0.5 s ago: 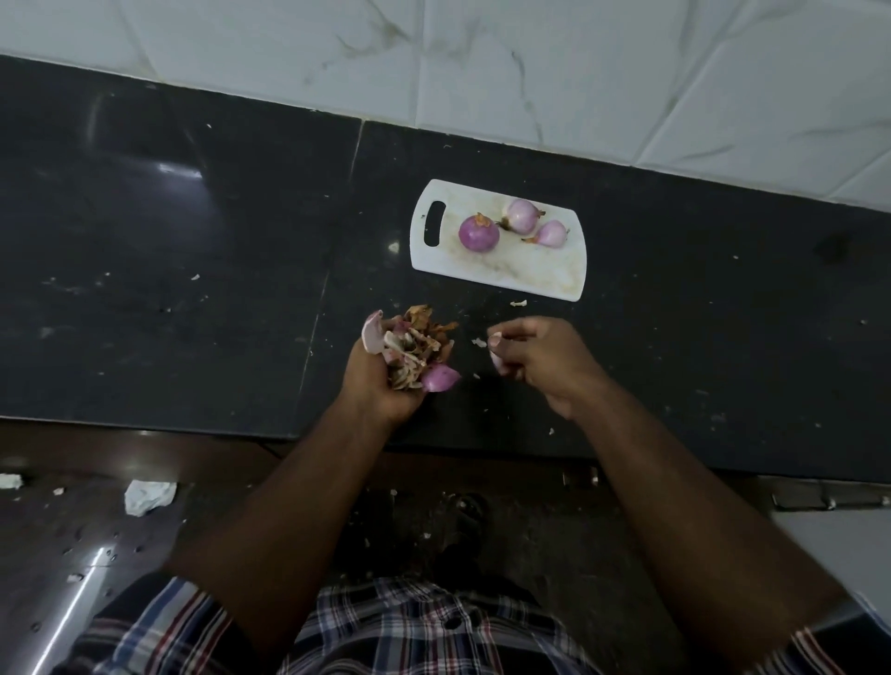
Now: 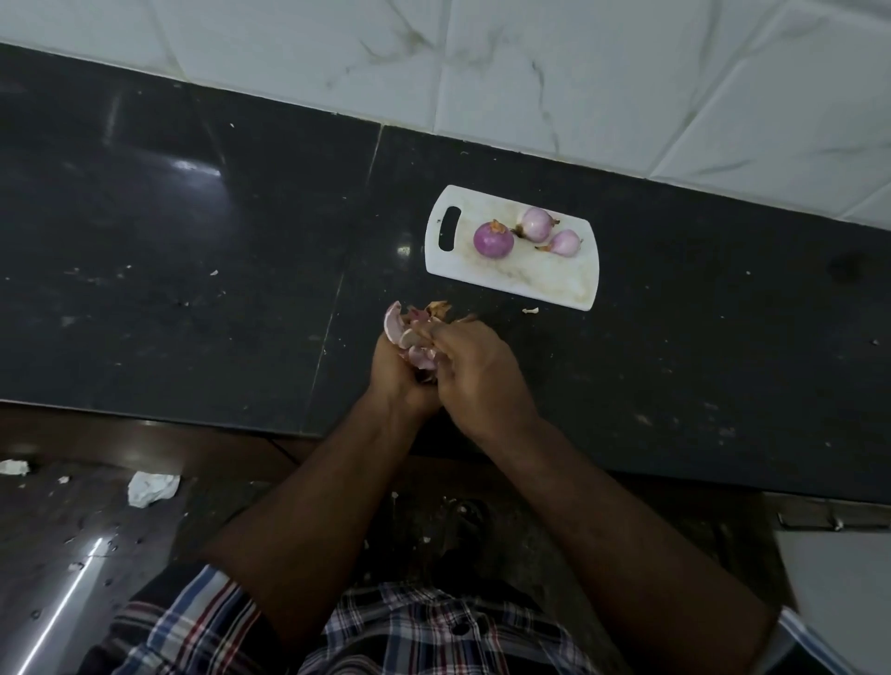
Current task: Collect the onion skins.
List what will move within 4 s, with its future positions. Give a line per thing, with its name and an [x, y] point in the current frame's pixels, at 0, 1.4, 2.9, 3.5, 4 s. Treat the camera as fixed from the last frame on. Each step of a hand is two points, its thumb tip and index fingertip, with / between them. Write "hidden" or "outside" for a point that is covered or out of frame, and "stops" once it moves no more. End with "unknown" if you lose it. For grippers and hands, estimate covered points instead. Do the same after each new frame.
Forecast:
bunch of onion skins: [415, 334] [417, 352] [369, 421] [235, 629] [228, 595]
left hand: [406, 301]/[444, 322] [387, 310]/[432, 317] [328, 381]/[392, 383] [205, 584]/[262, 562] [204, 605]/[234, 589]
right hand: [432, 347]/[419, 322] [545, 368]/[531, 367] [418, 427]/[404, 415] [283, 612]/[269, 603] [265, 593]/[257, 576]

